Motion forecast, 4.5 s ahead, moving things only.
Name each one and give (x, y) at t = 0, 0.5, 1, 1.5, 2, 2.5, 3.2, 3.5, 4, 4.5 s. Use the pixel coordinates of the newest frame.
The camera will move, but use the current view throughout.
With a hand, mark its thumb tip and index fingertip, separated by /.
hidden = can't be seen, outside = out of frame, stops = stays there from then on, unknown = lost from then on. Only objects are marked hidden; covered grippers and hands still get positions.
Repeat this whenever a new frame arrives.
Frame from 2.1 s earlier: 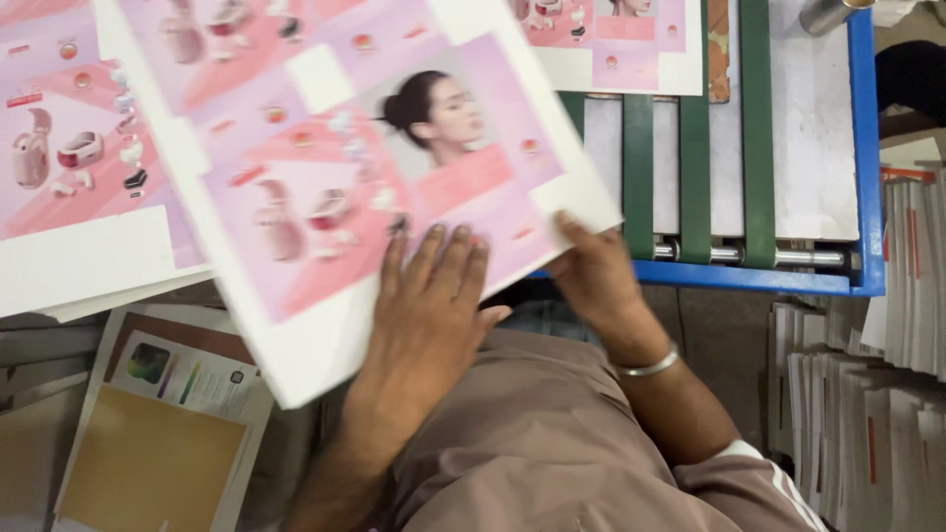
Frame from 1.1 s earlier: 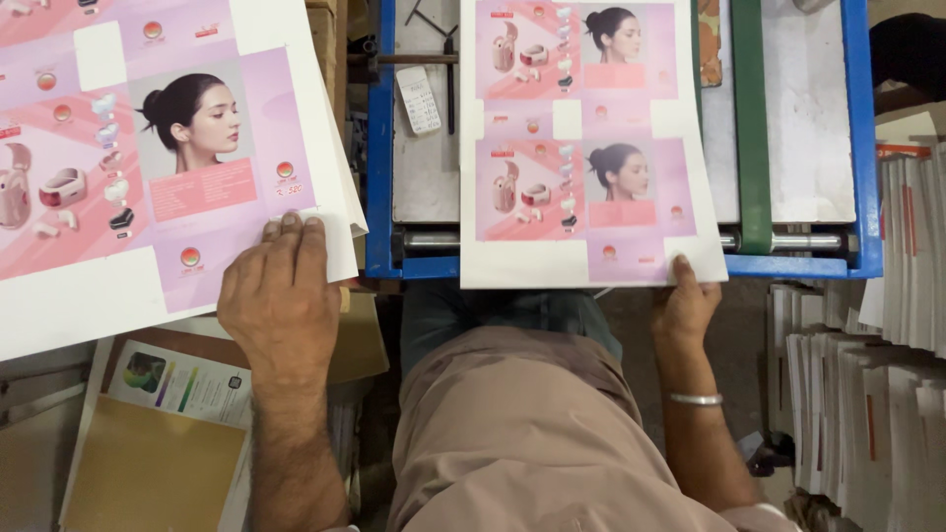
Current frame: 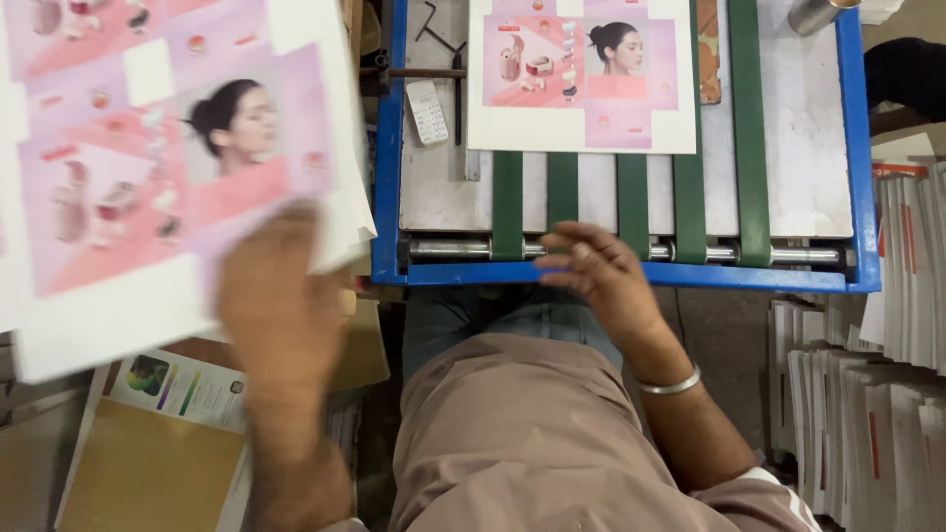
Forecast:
pink printed packaging sheet: (166, 81) (382, 109) (596, 131) (589, 128) (584, 67) outside outside outside outside hidden
pink printed packaging sheet: hidden (149, 75) (149, 75) (149, 75) (149, 75) (140, 69) (467, 112) (601, 138) (587, 144) (588, 82)
left hand: (334, 264)/(321, 213) (456, 311)/(421, 244) (326, 252)/(310, 215) (319, 255)/(319, 230) (325, 272)/(318, 232) (254, 273)/(246, 229) (440, 304)/(413, 245) (314, 257)/(296, 209) (308, 260)/(307, 225) (304, 271)/(300, 231)
right hand: (579, 249)/(560, 229) (606, 227)/(597, 208) (705, 266)/(715, 246) (694, 260)/(702, 242) (674, 209)/(665, 208) (622, 233)/(612, 217) (622, 239)/(624, 219) (672, 267)/(680, 254) (659, 276)/(670, 261) (649, 207)/(645, 203)

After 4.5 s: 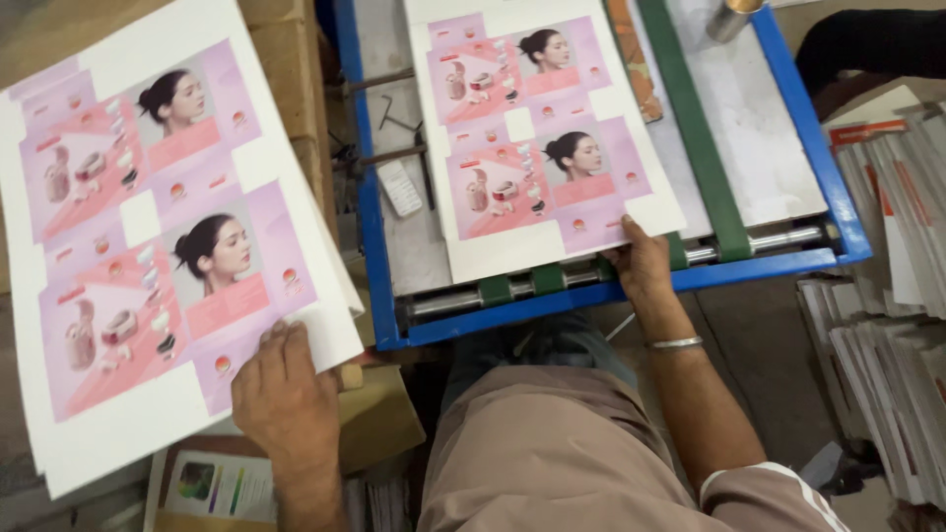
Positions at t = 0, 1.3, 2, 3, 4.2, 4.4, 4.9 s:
pink printed packaging sheet: (538, 123) outside outside hidden hidden hidden hidden
pink printed packaging sheet: (163, 219) (493, 158) (503, 184) (396, 75) stops
pink printed packaging sheet: hidden (234, 163) (234, 163) (100, 207) (519, 175) (516, 189) (492, 149)
left hand: (309, 365)/(296, 330) (373, 324)/(342, 302) (292, 339)/(282, 312) (256, 358)/(241, 312) (299, 338)/(285, 306) (292, 343)/(283, 309) (297, 351)/(287, 312)
right hand: (626, 221)/(622, 217) (635, 240)/(642, 231) (654, 283)/(661, 266) (604, 240)/(596, 231) (660, 274)/(671, 254) (659, 295)/(669, 277) (637, 234)/(642, 224)

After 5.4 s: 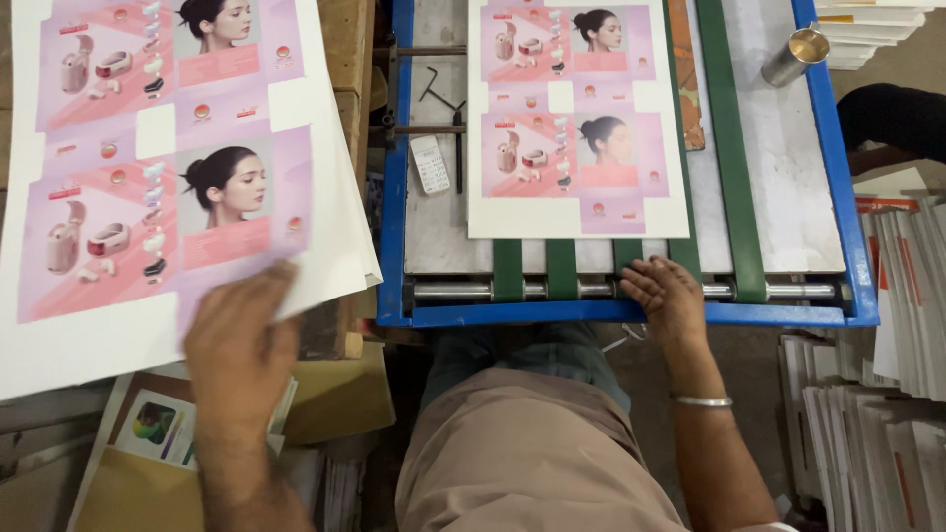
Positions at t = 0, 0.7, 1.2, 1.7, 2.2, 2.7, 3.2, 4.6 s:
pink printed packaging sheet: (171, 133) (353, 177) (590, 170) (585, 190) (578, 129) (571, 81) (561, 25) (561, 25)
pink printed packaging sheet: hidden (177, 130) (177, 130) (177, 130) (177, 130) (177, 130) (176, 127) (576, 153)
left hand: (287, 315)/(287, 268) (495, 365)/(472, 297) (337, 299)/(321, 253) (325, 302)/(324, 266) (330, 303)/(330, 262) (339, 303)/(333, 263) (315, 310)/(312, 261) (320, 308)/(320, 266)
right hand: (658, 260)/(649, 254) (573, 267)/(561, 255) (711, 297)/(721, 278) (704, 323)/(709, 306) (694, 240)/(699, 230) (666, 209)/(701, 201) (653, 194)/(678, 180) (684, 274)/(687, 259)

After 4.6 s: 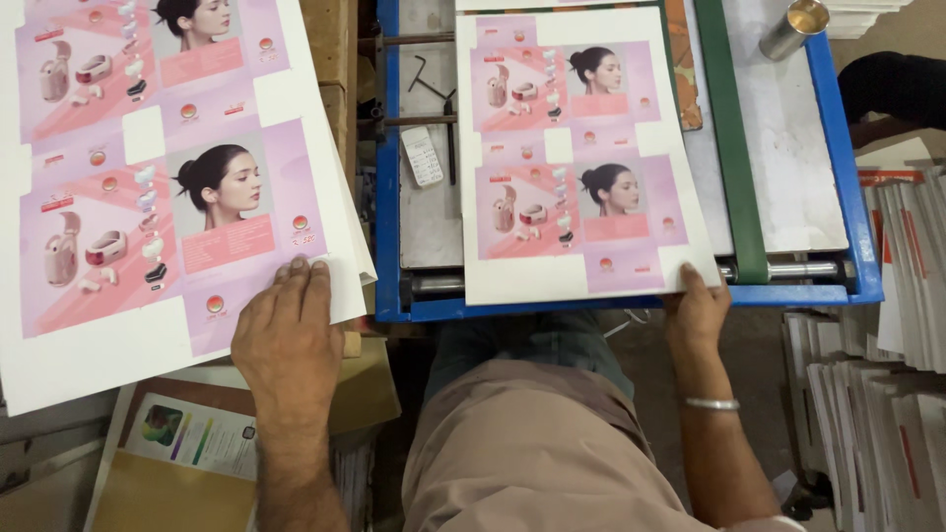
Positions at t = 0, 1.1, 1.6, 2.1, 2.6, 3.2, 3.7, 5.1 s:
pink printed packaging sheet: (576, 145) (670, 23) (670, 23) (670, 23) (670, 23) (670, 23) hidden hidden
pink printed packaging sheet: (163, 139) (191, 167) (512, 203) (617, 224) (603, 166) (607, 78) stops
pink printed packaging sheet: hidden hidden (187, 164) (187, 164) (187, 164) (187, 164) (166, 165) (584, 161)
left hand: (319, 309)/(317, 266) (299, 309)/(292, 265) (466, 354)/(436, 304) (346, 303)/(339, 271) (349, 322)/(346, 286) (333, 332)/(309, 284) (273, 329)/(260, 282) (326, 310)/(311, 273)
right hand: (687, 265)/(690, 250) (560, 289)/(541, 269) (639, 264)/(639, 248) (684, 332)/(690, 316) (670, 267)/(673, 256) (661, 260)/(651, 256) (573, 278)/(558, 266) (682, 270)/(683, 263)

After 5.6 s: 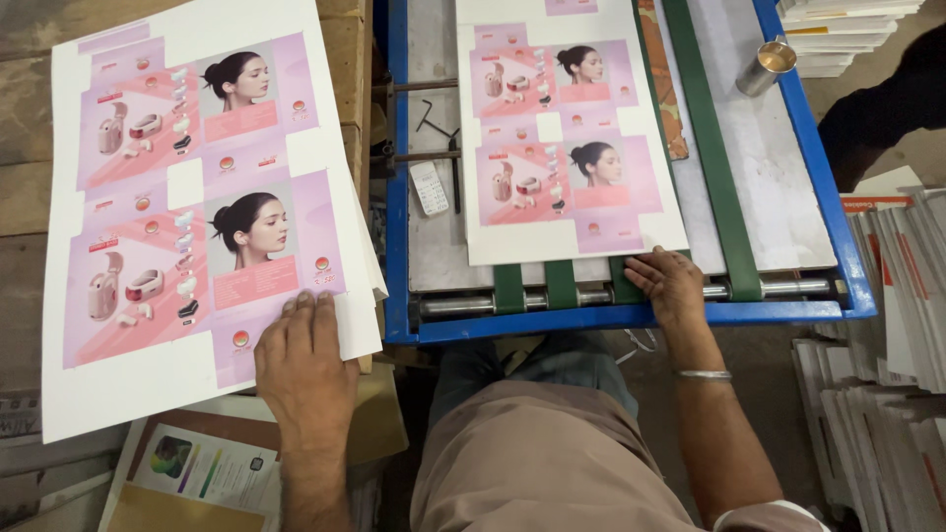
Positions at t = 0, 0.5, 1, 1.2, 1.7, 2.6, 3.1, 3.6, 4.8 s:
pink printed packaging sheet: (563, 127) (550, 67) (550, 67) (550, 67) (550, 67) hidden hidden hidden hidden
pink printed packaging sheet: (203, 189) (221, 185) (401, 187) (507, 159) (572, 181) (559, 116) (544, 33) stops
pink printed packaging sheet: hidden (173, 158) (173, 158) (173, 158) (173, 158) (173, 158) (210, 162) (381, 180) (567, 155)
left hand: (339, 327)/(325, 297) (351, 326)/(343, 276) (450, 358)/(416, 293) (356, 309)/(322, 262) (331, 309)/(319, 279) (330, 319)/(323, 287) (315, 307)/(304, 265) (487, 353)/(463, 294) (342, 313)/(334, 283)
right hand: (660, 248)/(651, 249) (567, 301)/(551, 285) (593, 266)/(581, 255) (656, 255)/(656, 242) (687, 299)/(691, 288) (655, 225)/(647, 223) (597, 263)/(583, 251) (579, 264)/(564, 252) (675, 263)/(682, 260)

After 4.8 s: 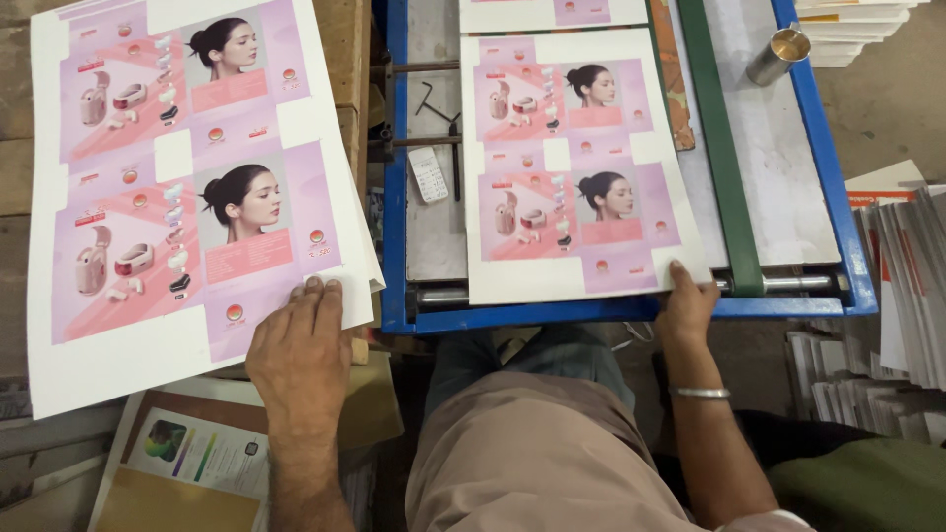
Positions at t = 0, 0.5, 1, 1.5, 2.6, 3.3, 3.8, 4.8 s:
pink printed packaging sheet: (572, 155) (564, 102) (550, 39) (550, 39) (550, 39) hidden hidden hidden
pink printed packaging sheet: (189, 160) (189, 160) (187, 158) (333, 171) (567, 149) (530, 37) stops
pink printed packaging sheet: hidden hidden hidden (97, 180) (97, 180) (192, 150) (301, 149) (579, 189)
left hand: (340, 315)/(331, 285) (341, 324)/(329, 287) (272, 314)/(263, 269) (507, 358)/(479, 294) (332, 314)/(325, 283) (330, 319)/(312, 275) (477, 309)/(462, 255) (337, 309)/(326, 277)
right hand: (677, 263)/(684, 260) (658, 211)/(651, 207) (603, 255)/(594, 243) (538, 277)/(523, 258) (677, 254)/(683, 246) (658, 243)/(653, 238) (517, 299)/(489, 283) (679, 308)/(688, 293)

